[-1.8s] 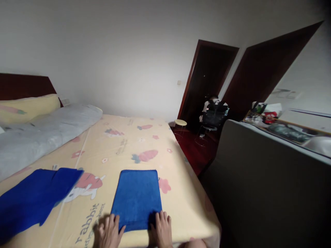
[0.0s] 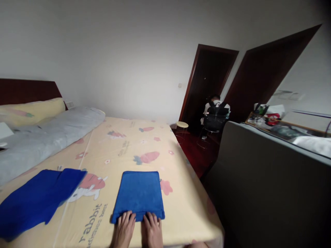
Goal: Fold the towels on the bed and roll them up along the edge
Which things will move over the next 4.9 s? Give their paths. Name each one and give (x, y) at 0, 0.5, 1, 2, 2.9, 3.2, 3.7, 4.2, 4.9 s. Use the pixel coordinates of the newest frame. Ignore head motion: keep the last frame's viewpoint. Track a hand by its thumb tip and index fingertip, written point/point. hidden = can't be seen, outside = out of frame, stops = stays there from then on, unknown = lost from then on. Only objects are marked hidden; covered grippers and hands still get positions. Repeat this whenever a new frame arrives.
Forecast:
left hand: (130, 222)/(134, 215) (135, 230)/(141, 216) (135, 227)/(141, 215) (113, 221)/(122, 211) (116, 218)/(122, 211) (132, 220)/(139, 210) (136, 216)/(139, 204) (138, 213)/(142, 202) (115, 227)/(124, 217)
right hand: (147, 225)/(143, 216) (141, 229)/(140, 216) (143, 223)/(141, 213) (163, 223)/(156, 212) (163, 217)/(159, 206) (148, 219)/(144, 208) (144, 215)/(142, 204) (142, 212)/(140, 202) (163, 223)/(156, 214)

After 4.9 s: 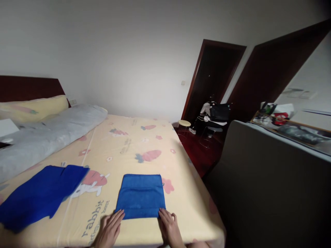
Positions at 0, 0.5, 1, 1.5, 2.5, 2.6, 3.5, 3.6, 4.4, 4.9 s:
left hand: (117, 223)/(126, 213) (118, 221)/(123, 219) (133, 219)/(137, 206) (135, 210)/(136, 199) (137, 219)/(142, 206) (129, 226)/(135, 213) (125, 207)/(132, 196) (134, 209)/(141, 198) (129, 206)/(131, 198) (137, 198)/(138, 190)
right hand: (164, 221)/(157, 211) (165, 218)/(161, 215) (151, 213)/(148, 203) (149, 205)/(149, 197) (149, 216)/(145, 205) (156, 223)/(150, 211) (153, 203)/(148, 194) (142, 209)/(139, 199) (153, 199)/(152, 193) (146, 196)/(144, 190)

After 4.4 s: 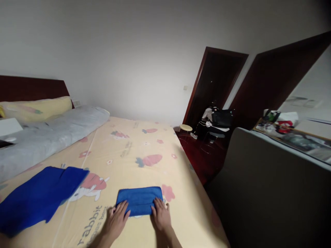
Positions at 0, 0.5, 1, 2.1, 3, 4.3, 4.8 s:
medium blue towel: (139, 201) (139, 201) (140, 201) (140, 211) (142, 210) (143, 196) (157, 198)
left hand: (127, 213)/(130, 204) (136, 204)/(137, 196) (120, 219)/(129, 208) (128, 223)/(137, 208) (122, 219)/(131, 203) (122, 200)/(130, 192) unknown
right hand: (153, 206)/(152, 200) (146, 203)/(144, 196) (157, 216)/(152, 205) (151, 224)/(147, 211) (159, 224)/(157, 204) (162, 202)/(158, 194) (164, 190)/(163, 182)

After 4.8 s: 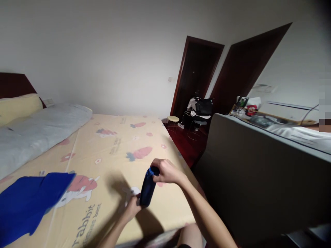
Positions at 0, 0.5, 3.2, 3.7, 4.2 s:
medium blue towel: (148, 186) (161, 187) (189, 179) stops
right hand: (154, 177)/(153, 171) (170, 176)/(168, 170) (213, 218)/(214, 207) (211, 218)/(212, 207) (171, 196)/(168, 193)

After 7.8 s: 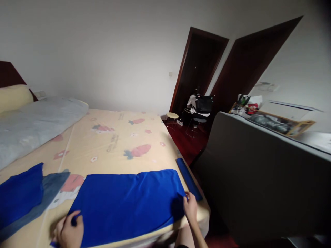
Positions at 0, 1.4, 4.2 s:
royal blue towel: (129, 205) (133, 193) (133, 193)
left hand: (81, 207)/(81, 204) (100, 178)/(95, 172) (117, 201)/(115, 189)
right hand: (185, 196)/(184, 192) (167, 172)/(169, 166) (147, 204)/(148, 191)

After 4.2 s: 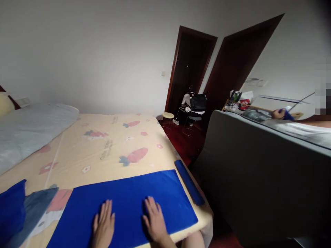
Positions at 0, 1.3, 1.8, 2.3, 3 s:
royal blue towel: (127, 210) (127, 210) (132, 203) (135, 196) (136, 186)
left hand: (112, 217)/(110, 203) (135, 182)/(137, 176) (133, 176)/(133, 178) (129, 161)/(126, 165) (98, 162)/(96, 157)

